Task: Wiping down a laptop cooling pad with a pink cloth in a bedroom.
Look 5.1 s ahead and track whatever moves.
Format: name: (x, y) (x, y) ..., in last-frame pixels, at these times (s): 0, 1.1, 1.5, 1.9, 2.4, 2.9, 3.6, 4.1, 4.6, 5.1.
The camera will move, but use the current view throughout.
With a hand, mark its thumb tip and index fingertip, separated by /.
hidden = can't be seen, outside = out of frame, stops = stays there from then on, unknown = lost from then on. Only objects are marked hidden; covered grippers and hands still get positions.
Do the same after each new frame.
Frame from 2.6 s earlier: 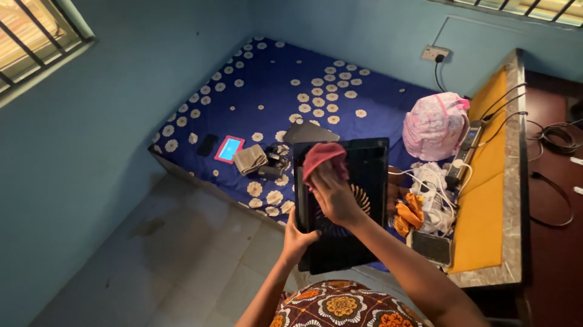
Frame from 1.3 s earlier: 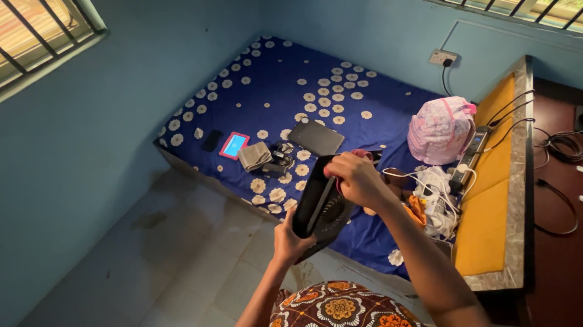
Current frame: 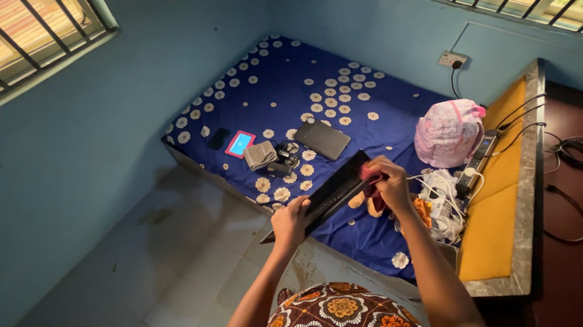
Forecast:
black laptop cooling pad: (326, 198) (299, 192) (296, 193) (300, 195) (318, 194) (327, 196) (336, 194) (341, 189) (327, 188) (315, 180)
pink cloth: (371, 182) (363, 213) (400, 211) (415, 211) (333, 180) (316, 196) (319, 163) (318, 163) (311, 204) (351, 182)
left hand: (308, 201)/(307, 199) (264, 191)/(265, 192) (251, 191)/(262, 194) (255, 196)/(267, 200) (276, 195)/(290, 198) (283, 202)/(292, 202) (293, 195)/(303, 199) (298, 195)/(304, 204) (281, 193)/(295, 192) (269, 186)/(283, 186)
right hand: (375, 181)/(368, 174) (361, 202)/(366, 196) (398, 200)/(400, 193) (416, 196)/(415, 191) (329, 194)/(332, 174) (304, 221)/(299, 199) (307, 187)/(305, 165) (315, 187)/(309, 168) (302, 230)/(295, 205) (343, 199)/(347, 182)

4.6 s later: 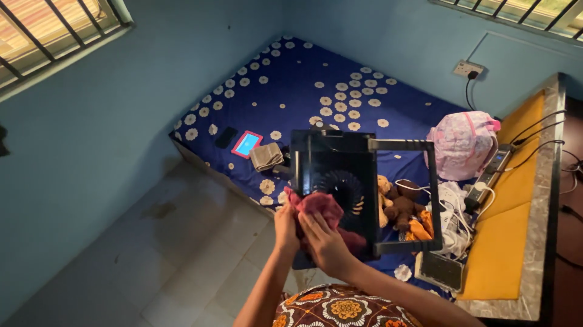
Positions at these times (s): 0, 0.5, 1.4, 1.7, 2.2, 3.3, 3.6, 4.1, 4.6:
black laptop cooling pad: (335, 196) (323, 187) (323, 186) (317, 181) (323, 176) (336, 180) (345, 185) (336, 190) (315, 169)
pink cloth: (319, 213) (361, 192) (312, 212) (342, 200) hidden (334, 207) (344, 164) (319, 179) (310, 235)
left hand: (288, 198)/(302, 199) (276, 191)/(291, 192) (275, 189)/(289, 192) (274, 187)/(287, 185) (287, 184)/(297, 188) (296, 185)/(301, 198) (303, 188)/(315, 195) (294, 193)/(302, 191) (271, 177)/(282, 178)
right hand: (308, 239)/(302, 213) (351, 209)/(356, 191) (301, 243)/(296, 219) (345, 225)/(342, 207) (319, 235)/(329, 233) (317, 235)/(323, 210) (324, 185)/(333, 158) (306, 207)/(303, 189) (317, 255)/(308, 247)

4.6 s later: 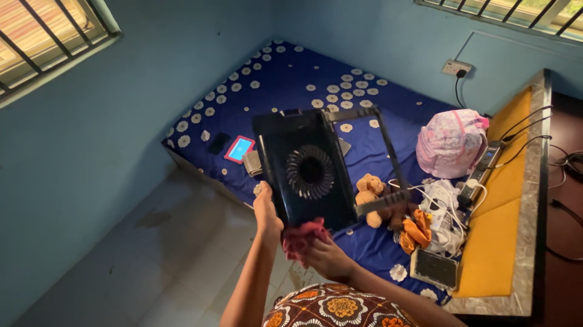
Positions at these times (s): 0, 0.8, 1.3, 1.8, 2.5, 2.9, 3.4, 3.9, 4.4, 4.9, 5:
black laptop cooling pad: (308, 172) (305, 168) (305, 168) (302, 170) (300, 171) (305, 181) (287, 185) (288, 191) (294, 191) stops
pink cloth: (303, 238) (320, 228) (308, 235) (337, 228) (354, 234) (354, 219) (369, 230) (403, 205) (388, 206) (364, 224) (368, 229)
left hand: (264, 181)/(275, 182) (263, 184)/(272, 187) (258, 184)/(272, 181) (256, 185)/(271, 182) (255, 190)/(271, 188) (262, 200)/(275, 194) (241, 204)/(255, 196) (244, 207)/(260, 204) stops
right hand: (310, 259)/(301, 251) (311, 256)/(307, 236) (304, 261)/(300, 246) (331, 238)/(332, 225) (362, 231)/(362, 225) (332, 230)/(335, 226) (382, 221)/(384, 212) (396, 198)/(407, 201) (382, 214)/(382, 205) (362, 237)/(359, 225) (368, 241)/(363, 231)

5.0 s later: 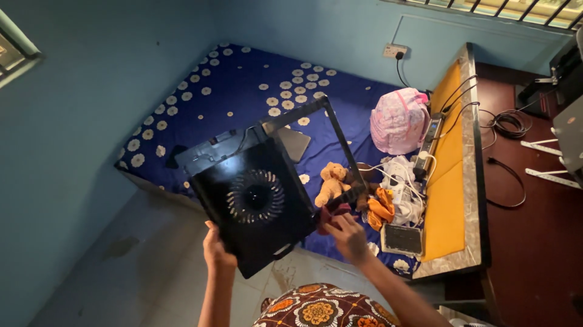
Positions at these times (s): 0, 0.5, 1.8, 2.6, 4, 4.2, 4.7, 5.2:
black laptop cooling pad: (254, 195) (248, 200) (316, 222) (316, 236) (313, 237) (312, 237) (310, 234) (322, 226)
pink cloth: (331, 217) (342, 224) (389, 161) (292, 180) (295, 202) (291, 215) (300, 229) (307, 230)
left hand: (208, 220)/(225, 213) (205, 224)/(226, 215) (268, 223)/(271, 207) (281, 244)/(288, 207) (282, 237)/(288, 212) (280, 222)/(287, 208) (282, 217)/(291, 210) (277, 204)/(289, 201)
right hand: (333, 229)/(326, 221) (355, 205)/(356, 193) (391, 148)/(393, 143) (298, 186)/(288, 179) (310, 208)/(306, 204) (306, 228)/(301, 221) (302, 226)/(297, 226) (313, 225)/(303, 217)

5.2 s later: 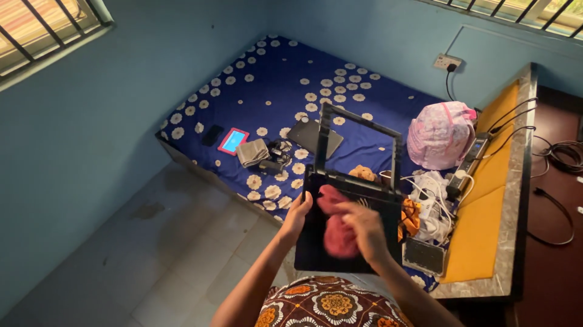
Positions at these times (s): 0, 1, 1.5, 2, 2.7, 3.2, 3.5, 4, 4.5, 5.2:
black laptop cooling pad: (352, 223) (353, 197) (336, 179) (323, 180) (326, 197) (316, 190) (316, 188) (321, 190) (330, 208) (343, 222)
pink cloth: (337, 223) (315, 192) (308, 224) (305, 232) (319, 200) (332, 237) (351, 239) (308, 200) (306, 195) (303, 190)
left hand: (310, 193)/(322, 193) (304, 185)/(313, 189) (281, 178)/(289, 178) (282, 181)/(286, 186) (298, 195)/(299, 185) (287, 192)/(290, 188) (284, 190)/(288, 191) (297, 190)/(301, 183) (304, 201)/(307, 191) (315, 227)/(313, 202)
right hand: (344, 220)/(335, 210) (313, 205)/(311, 195) (312, 251)/(302, 233) (319, 240)/(309, 230) (327, 200)/(315, 178) (336, 235)/(328, 217) (354, 232)/(342, 222) (311, 210)/(306, 193) (313, 202)/(309, 195) (312, 196)/(294, 180)

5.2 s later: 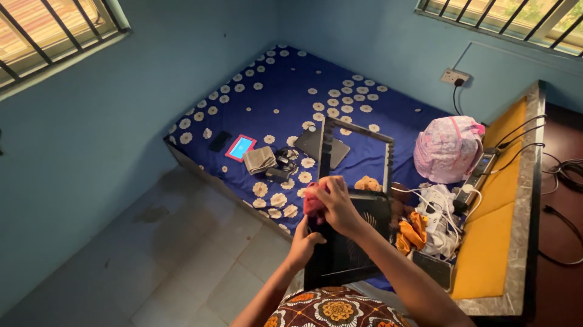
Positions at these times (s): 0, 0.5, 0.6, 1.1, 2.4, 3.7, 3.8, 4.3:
black laptop cooling pad: (351, 234) (360, 246) (359, 248) (365, 250) (343, 247) stops
pink cloth: (313, 201) (345, 147) (342, 161) (355, 186) (337, 210) (344, 209) (351, 202) (363, 192)
left hand: (322, 238)/(321, 212) (319, 250)/(329, 220) (318, 253)/(328, 220) (329, 254)/(332, 219) (335, 228)/(328, 204) (337, 233)/(332, 202) (336, 231)/(331, 202) (337, 233)/(337, 218)
right hand: (322, 207)/(306, 190) (347, 145)/(351, 132) (340, 162)/(348, 148) (356, 172)/(363, 163) (342, 191)/(341, 185) (356, 185)/(355, 179) (358, 188)/(361, 179) (358, 191)/(363, 180)

